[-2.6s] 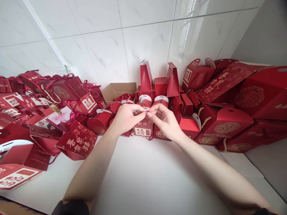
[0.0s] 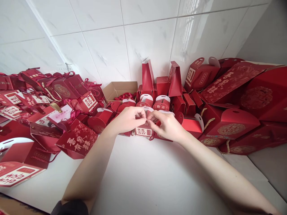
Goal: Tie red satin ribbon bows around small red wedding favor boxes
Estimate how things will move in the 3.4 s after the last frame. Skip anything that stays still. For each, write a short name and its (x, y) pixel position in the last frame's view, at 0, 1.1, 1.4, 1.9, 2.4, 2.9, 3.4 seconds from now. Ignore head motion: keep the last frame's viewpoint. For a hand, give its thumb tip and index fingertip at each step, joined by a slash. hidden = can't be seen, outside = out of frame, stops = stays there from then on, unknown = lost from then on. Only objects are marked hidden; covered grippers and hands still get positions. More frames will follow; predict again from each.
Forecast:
red satin ribbon: (147, 119) (148, 115) (148, 114) (148, 113) stops
left hand: (145, 120)/(146, 122) (147, 117)/(149, 119) (147, 116)/(148, 119) (149, 115)/(151, 116) (153, 115)/(153, 116) (150, 116)/(151, 115) (150, 113)/(149, 116)
right hand: (150, 122)/(149, 122) (151, 117)/(149, 116) (151, 115)/(150, 115) (152, 114)/(150, 113) (152, 114)/(150, 113) (152, 112)/(151, 111) (151, 113)/(148, 112)

